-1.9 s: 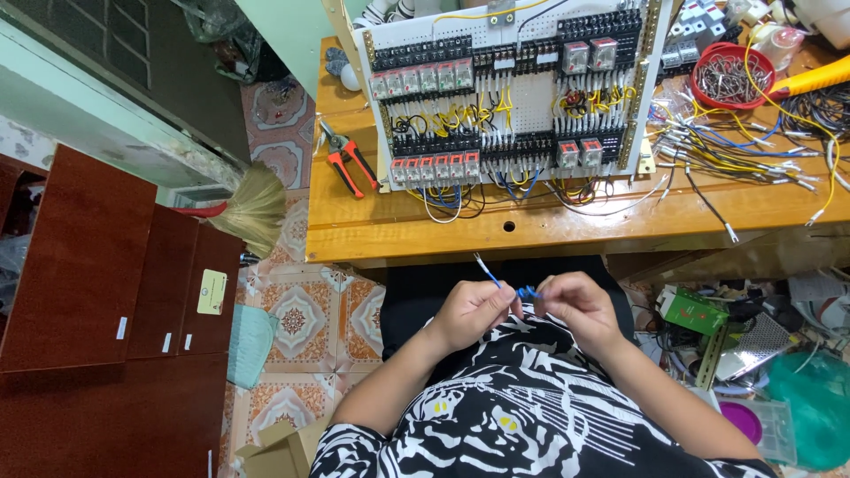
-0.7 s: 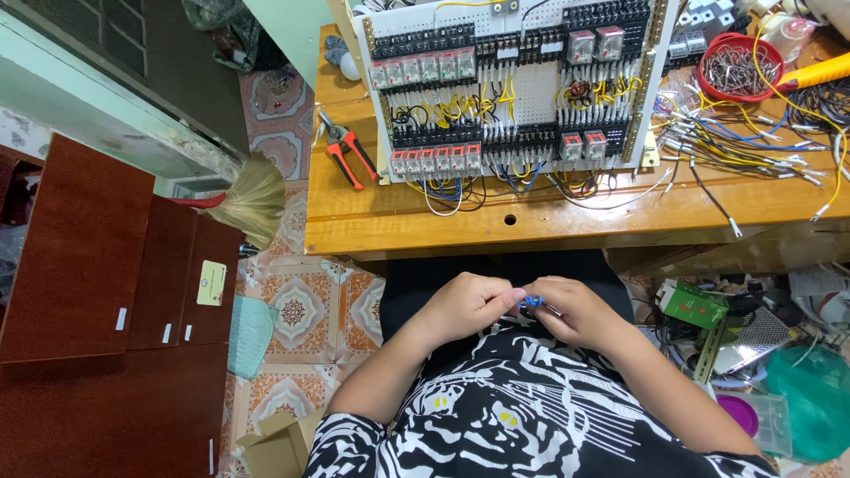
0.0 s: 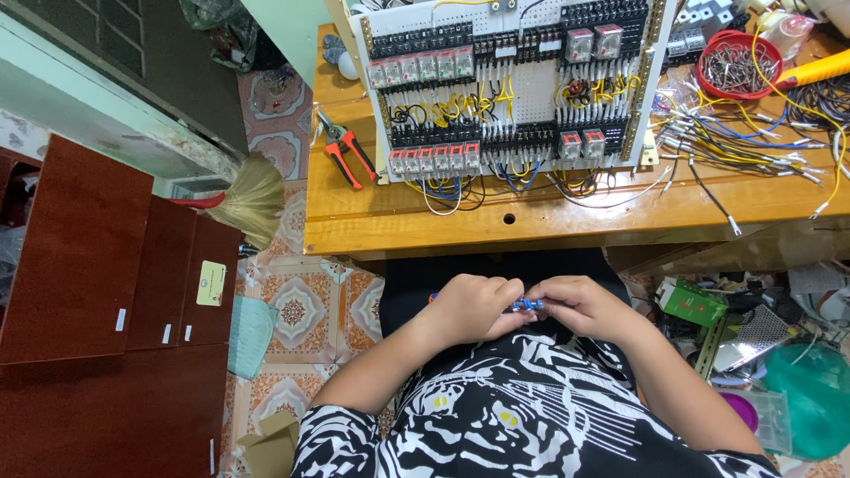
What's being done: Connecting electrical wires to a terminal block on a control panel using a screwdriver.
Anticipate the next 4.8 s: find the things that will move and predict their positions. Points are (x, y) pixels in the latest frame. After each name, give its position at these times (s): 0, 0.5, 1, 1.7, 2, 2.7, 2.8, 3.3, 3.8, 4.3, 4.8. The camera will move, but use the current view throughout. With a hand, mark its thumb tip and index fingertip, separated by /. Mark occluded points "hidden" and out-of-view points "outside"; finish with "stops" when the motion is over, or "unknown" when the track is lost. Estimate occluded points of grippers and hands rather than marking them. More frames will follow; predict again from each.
blue wire with white ends: (527, 305) (526, 307) (535, 300) (528, 283) (538, 288) (551, 250) (551, 245) (534, 241) (537, 235) (533, 210) (553, 232)
orange and blue screwdriver: (478, 303) (477, 304) (482, 304) (492, 290) (496, 290) (504, 290) (487, 286) (480, 269) (493, 289) (495, 268) (493, 282)
left hand: (528, 315)/(514, 296) (533, 320)/(510, 303) (537, 316)/(516, 293) (524, 292)/(519, 280) (531, 294)/(525, 285) (530, 299)/(519, 238) (530, 295)/(520, 249) (513, 257)/(520, 242) (531, 275)/(535, 266) (525, 255)/(530, 248) (517, 251)/(528, 258)
right hand: (539, 298)/(526, 309) (531, 303)/(527, 316) (529, 301)/(523, 311) (538, 290)/(533, 292) (528, 302)/(521, 280) (561, 244)/(560, 232) (561, 244)/(560, 232) (554, 235)/(551, 229) (542, 222)/(539, 209) (523, 251)/(514, 238) (523, 248)/(518, 240)

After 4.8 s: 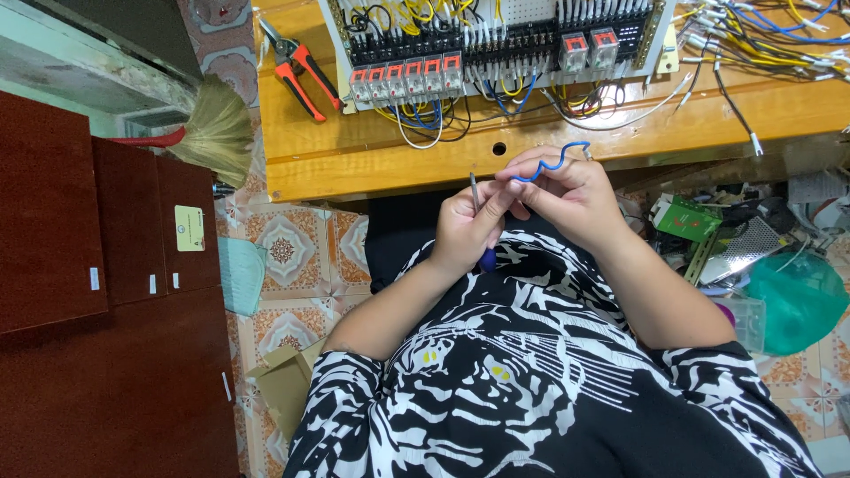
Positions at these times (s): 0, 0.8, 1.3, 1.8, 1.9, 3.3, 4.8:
blue wire with white ends: (550, 165) outside outside outside outside outside outside
orange and blue screwdriver: (481, 226) (527, 233) (523, 226) (480, 212) (480, 210) (505, 94) (508, 90)
left hand: (507, 189)/(520, 196) (527, 262)/(546, 221) (508, 247)/(508, 228) (463, 227)/(450, 213) (463, 225)/(448, 211) (503, 141)/(527, 135) (540, 127)/(520, 104)
right hand: (514, 186)/(509, 177) (524, 17)/(532, 2) (516, 3)/outside (519, 10)/(510, 11) (522, 12)/(510, 11) (530, 18)/(511, 19) (513, 14)/(512, 9)

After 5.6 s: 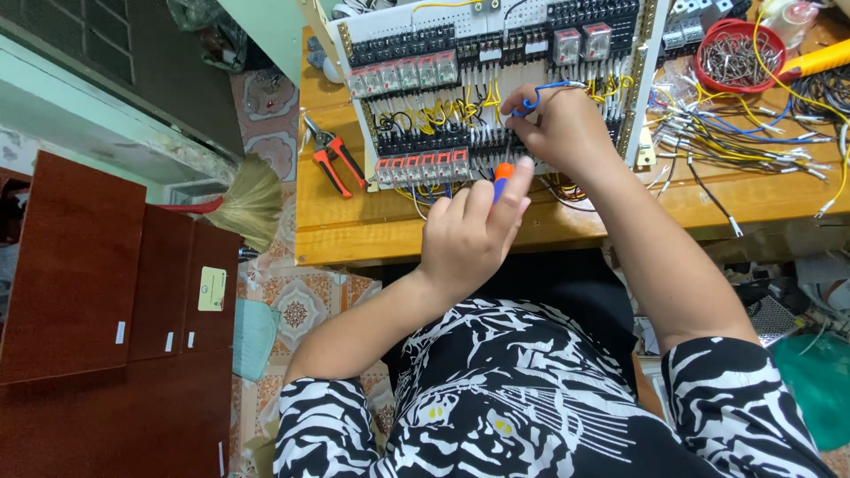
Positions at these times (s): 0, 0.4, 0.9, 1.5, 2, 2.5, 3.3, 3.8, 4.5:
blue wire with white ends: (537, 93) (539, 91) (542, 95) (545, 94) (532, 100) (527, 88) (523, 80) stops
left hand: (522, 200)/(521, 164) (530, 206)/(508, 163) (534, 210)/(503, 172) (519, 217)/(504, 182) (536, 220)/(498, 188) (515, 214)/(520, 168) (499, 195)/(524, 169) (506, 188)/(532, 169) (512, 190)/(545, 173)

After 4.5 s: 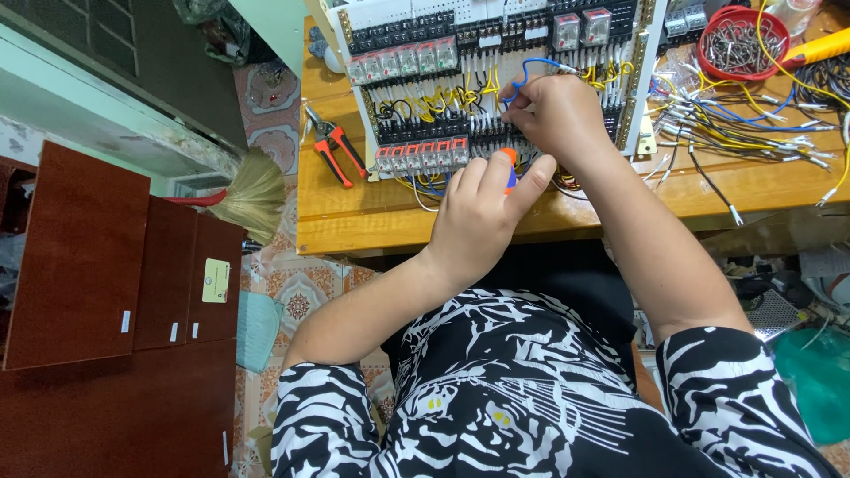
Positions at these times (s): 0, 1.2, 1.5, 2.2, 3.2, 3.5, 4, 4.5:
blue wire with white ends: (525, 70) (522, 72) (522, 73) (522, 69) (513, 119) (526, 148) (532, 134) (526, 111)
orange and blue screwdriver: (509, 155) (507, 160) (508, 155) (485, 170) (487, 75) (499, 71) (503, 65) (506, 59)
left hand: (512, 177)/(544, 160) (514, 177)/(537, 152) (526, 181)/(544, 145) (488, 190)/(473, 173) (492, 106)/(482, 88) (501, 96)/(496, 80) (517, 91)/(530, 72) (509, 80)/(510, 33)
right hand: (510, 111)/(509, 112) (506, 112)/(509, 110) (508, 113)/(509, 112) (513, 111)/(529, 86) (525, 125)/(517, 109) (524, 139)/(517, 131) (534, 127)/(529, 128) (548, 104)/(525, 100)

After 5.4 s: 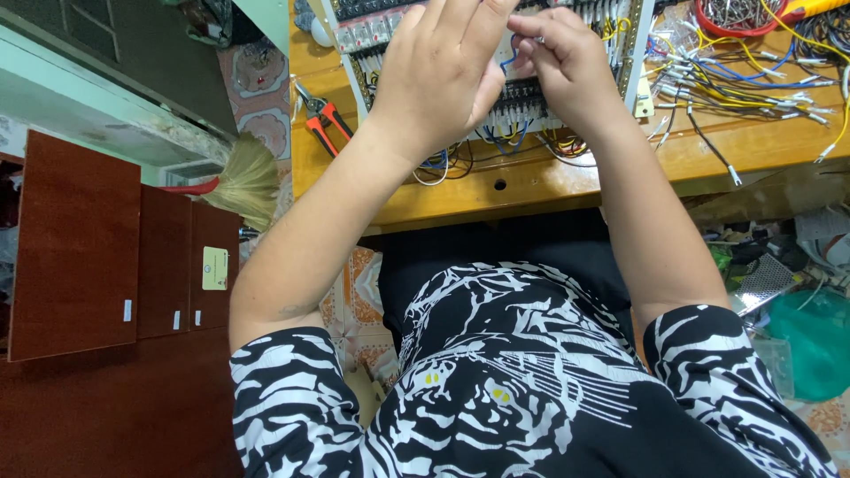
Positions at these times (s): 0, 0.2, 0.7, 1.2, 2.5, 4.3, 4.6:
orange and blue screwdriver: hidden hidden hidden hidden hidden (458, 128) (420, 90)
left hand: (489, 64)/outside (510, 45)/(523, 2) (514, 21)/outside (499, 20)/(474, 7) unknown
right hand: (523, 45)/(504, 27) (526, 40)/(518, 30) (504, 37)/(511, 51) (501, 38)/(510, 60) (512, 53)/(519, 65) (727, 319)/(705, 350) (563, 328)/(559, 349)

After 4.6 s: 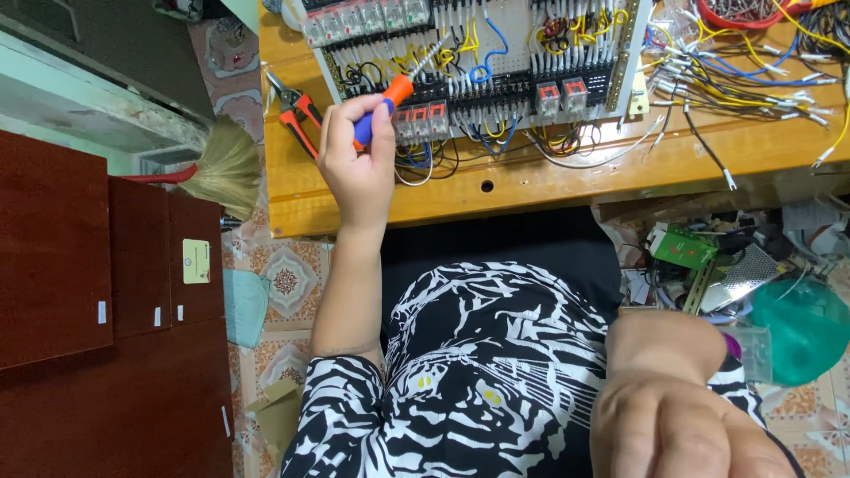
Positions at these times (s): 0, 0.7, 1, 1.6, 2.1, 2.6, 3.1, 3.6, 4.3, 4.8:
orange and blue screwdriver: (398, 90) (427, 102) (414, 152) (476, 260) (495, 272) (519, 287) (518, 289) (517, 291) (511, 261) (477, 271)
black wire with white ends: (705, 146) (705, 146) (705, 146) (717, 116) (529, 254) (524, 280) (517, 259) (519, 288) (521, 265) (532, 245)
left hand: (378, 111)/(379, 105) (412, 121)/(407, 115) (372, 161)/(369, 165) (484, 250)/(500, 233) (508, 261)/(514, 285) (518, 291)/(503, 292) (517, 262)/(510, 278) (521, 303)/(520, 315) (510, 257)/(517, 285) (495, 248)/(515, 244)
right hand: (553, 370)/(549, 388) (632, 475)/outside (713, 148)/(745, 125) (734, 145)/(734, 151) (540, 240)/(538, 243) (528, 264)/(524, 267) (525, 264)/(515, 275) (521, 284)/(532, 265) (536, 271)/(566, 270) (551, 245)/(581, 253)

